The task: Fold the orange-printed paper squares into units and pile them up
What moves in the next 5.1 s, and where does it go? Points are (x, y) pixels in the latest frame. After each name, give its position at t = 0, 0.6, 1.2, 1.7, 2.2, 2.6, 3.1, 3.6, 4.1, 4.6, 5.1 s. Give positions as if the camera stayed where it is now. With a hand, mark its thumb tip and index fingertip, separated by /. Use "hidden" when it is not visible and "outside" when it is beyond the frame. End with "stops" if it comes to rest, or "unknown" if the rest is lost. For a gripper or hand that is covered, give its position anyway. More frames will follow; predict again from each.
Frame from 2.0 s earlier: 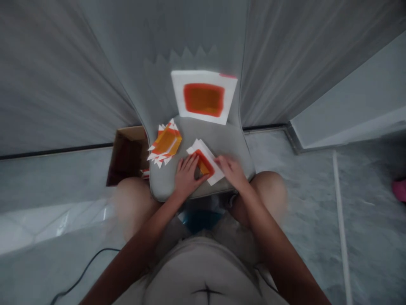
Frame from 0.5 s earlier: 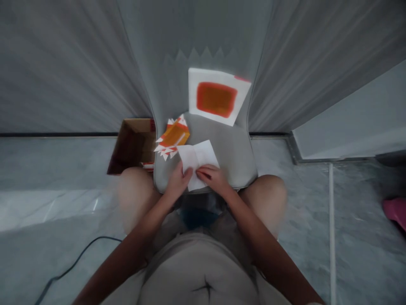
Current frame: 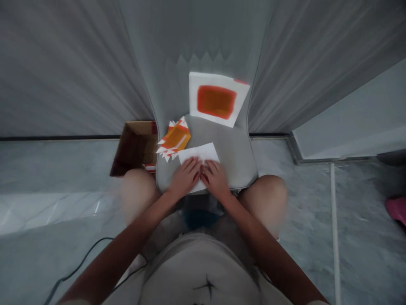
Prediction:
orange-printed white paper square: (200, 161) (209, 166) (203, 167) (204, 168) (204, 167) (202, 171) (203, 171) (203, 168) (204, 168) (207, 159) (207, 161)
left hand: (199, 174)/(202, 162) (211, 175)/(208, 156) (203, 175)/(203, 154) (205, 171)/(207, 158) (208, 166)/(210, 157) (213, 159)/(216, 150) (212, 158)/(214, 148) (201, 171)/(207, 159) (206, 170)/(208, 159) (211, 161)/(211, 148) (208, 150)/(207, 139)
right hand: (202, 175)/(199, 167) (222, 161)/(220, 155) (210, 169)/(207, 162) (211, 172)/(207, 164) (207, 176)/(206, 164) (207, 177)/(206, 164) (209, 199)/(214, 182) (214, 190)/(214, 182) (209, 153)/(210, 153) (214, 142)/(213, 142) (212, 146)/(209, 146)

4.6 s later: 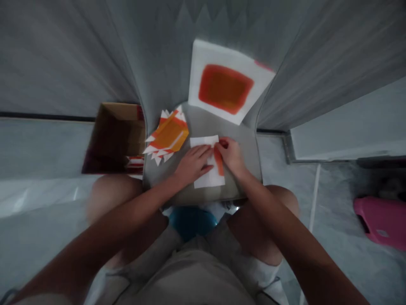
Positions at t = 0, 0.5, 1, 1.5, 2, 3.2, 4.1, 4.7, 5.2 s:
left hand: (214, 165)/(214, 149) (210, 151)/(209, 136) (210, 152)/(210, 133) (211, 151)/(211, 135) (211, 151)/(211, 134) (210, 153)/(213, 137) (219, 176)/(211, 139) (217, 168)/(213, 139) (217, 177)/(212, 139)
right hand: (217, 142)/(216, 140) (215, 146)/(211, 145) (218, 138)/(214, 138) (218, 147)/(210, 143) (217, 149)/(210, 142) (218, 144)/(215, 137) (217, 138)/(214, 138) (218, 166)/(227, 140) (224, 169)/(236, 135)

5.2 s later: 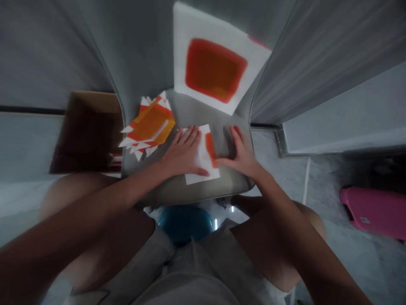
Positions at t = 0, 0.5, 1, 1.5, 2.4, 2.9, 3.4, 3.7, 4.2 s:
orange-printed white paper square: (202, 155) (201, 155) (202, 155) (201, 159) (195, 171) (193, 173) stops
left hand: (208, 174)/(202, 131) (209, 173)/(199, 129) (209, 173)/(199, 129) (211, 174)/(205, 136) (197, 172)/(199, 157) (197, 164)/(192, 146) stops
right hand: (215, 165)/(228, 127) (206, 142)/(220, 117) (209, 122)/(223, 105) (216, 134)/(214, 135) (203, 146)/(200, 145) (202, 153)/(192, 148) (200, 157)/(191, 152) (200, 160)/(192, 154) (203, 160)/(199, 151)

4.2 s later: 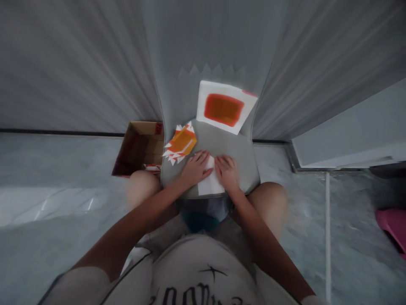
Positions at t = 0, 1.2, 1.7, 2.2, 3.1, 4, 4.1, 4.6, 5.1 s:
orange-printed white paper square: (209, 177) (211, 176) (209, 177) (218, 186) (215, 174) (217, 175) (217, 175) (218, 177) (220, 180)
left hand: (212, 168)/(211, 155) (215, 169)/(211, 150) (212, 158)/(210, 155) (211, 169)/(207, 168) (207, 161)/(204, 168) (208, 160)/(203, 165) (209, 160)/(203, 166) (211, 164)/(209, 166) (211, 167)/(210, 168)
right hand: (216, 166)/(214, 160) (218, 160)/(216, 157) (216, 161)/(217, 160) (214, 168)/(217, 167) (215, 160)/(216, 164) (213, 160)/(218, 164) (213, 161)/(216, 164) (213, 163)/(215, 165) (213, 166)/(216, 169)

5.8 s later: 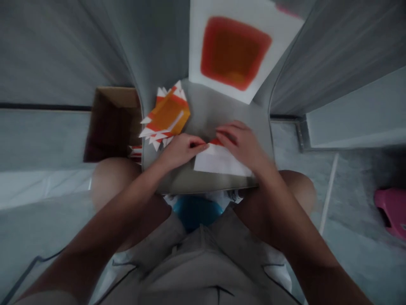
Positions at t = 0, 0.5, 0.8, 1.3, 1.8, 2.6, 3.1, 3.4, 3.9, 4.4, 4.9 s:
orange-printed white paper square: (222, 160) (207, 156) (206, 156) (206, 155) (207, 154) (208, 154) (206, 157) stops
left hand: (208, 145)/(206, 147) (183, 165)/(184, 161) (186, 170)/(188, 166) (189, 177)/(191, 169) (190, 191)/(199, 178) (193, 192)/(198, 177) (194, 194)/(197, 176) (195, 195)/(197, 177) (196, 194)/(198, 176) (198, 194)/(202, 178) (196, 195)/(198, 177)
right hand: (217, 137)/(213, 138) (200, 181)/(193, 176) (198, 179)/(194, 177) (199, 168)/(200, 169) (200, 168)/(200, 168) (199, 167)/(201, 165) (192, 196)/(193, 177) (198, 198)/(202, 177) (203, 194)/(205, 176) (201, 193)/(205, 175) (198, 192)/(202, 174)

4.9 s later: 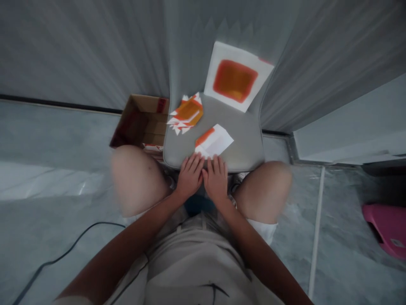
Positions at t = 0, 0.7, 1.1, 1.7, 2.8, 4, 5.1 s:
left hand: (203, 171)/(206, 156) (197, 174)/(199, 157) (198, 176)/(202, 158) (199, 143)/(205, 136) (218, 154)/(218, 141) (210, 139)/(216, 136) (211, 139)/(216, 130)
right hand: (204, 170)/(208, 157) (203, 170)/(208, 156) (204, 170)/(206, 157) (223, 156)/(218, 151) (231, 136)/(231, 133) (219, 132)/(222, 130) (218, 138)/(211, 136)

